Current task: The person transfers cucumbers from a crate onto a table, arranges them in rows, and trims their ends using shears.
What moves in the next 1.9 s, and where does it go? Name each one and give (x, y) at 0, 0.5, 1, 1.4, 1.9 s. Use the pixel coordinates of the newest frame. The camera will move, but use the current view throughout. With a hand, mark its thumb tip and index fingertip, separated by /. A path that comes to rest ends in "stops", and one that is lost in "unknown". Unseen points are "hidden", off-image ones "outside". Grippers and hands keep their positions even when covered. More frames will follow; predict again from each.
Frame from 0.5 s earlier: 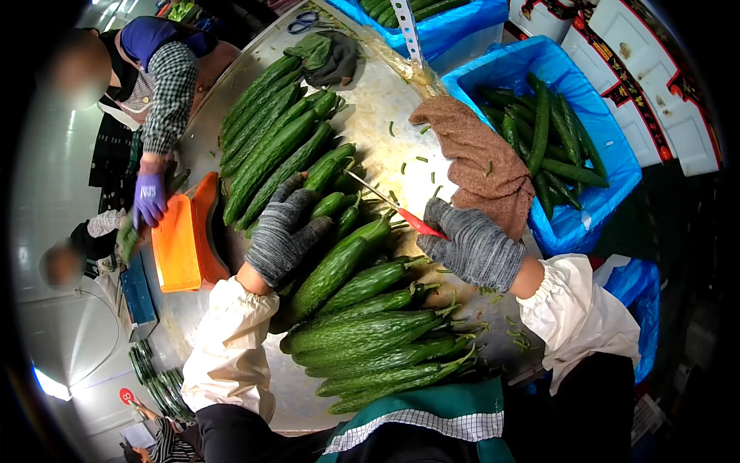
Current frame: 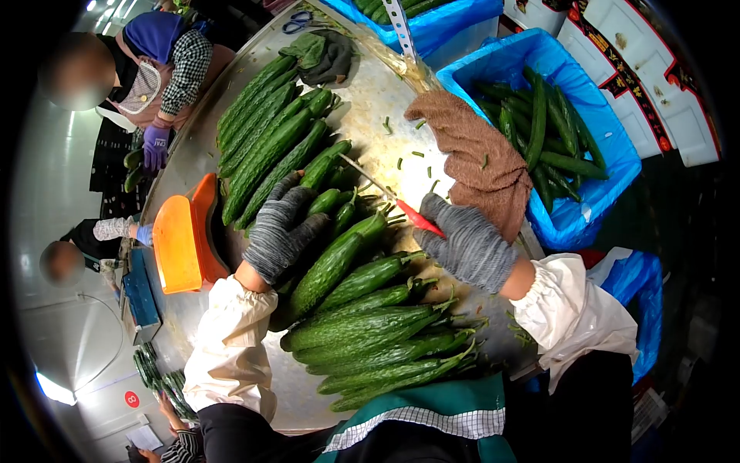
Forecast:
red-handled shears: (410, 213) (438, 237) (427, 230) (438, 229) (431, 226)
right hand: (417, 235)/(425, 214) (462, 259)/(468, 243) (448, 251)/(454, 237) (460, 253)/(466, 239) (442, 235)/(450, 244)

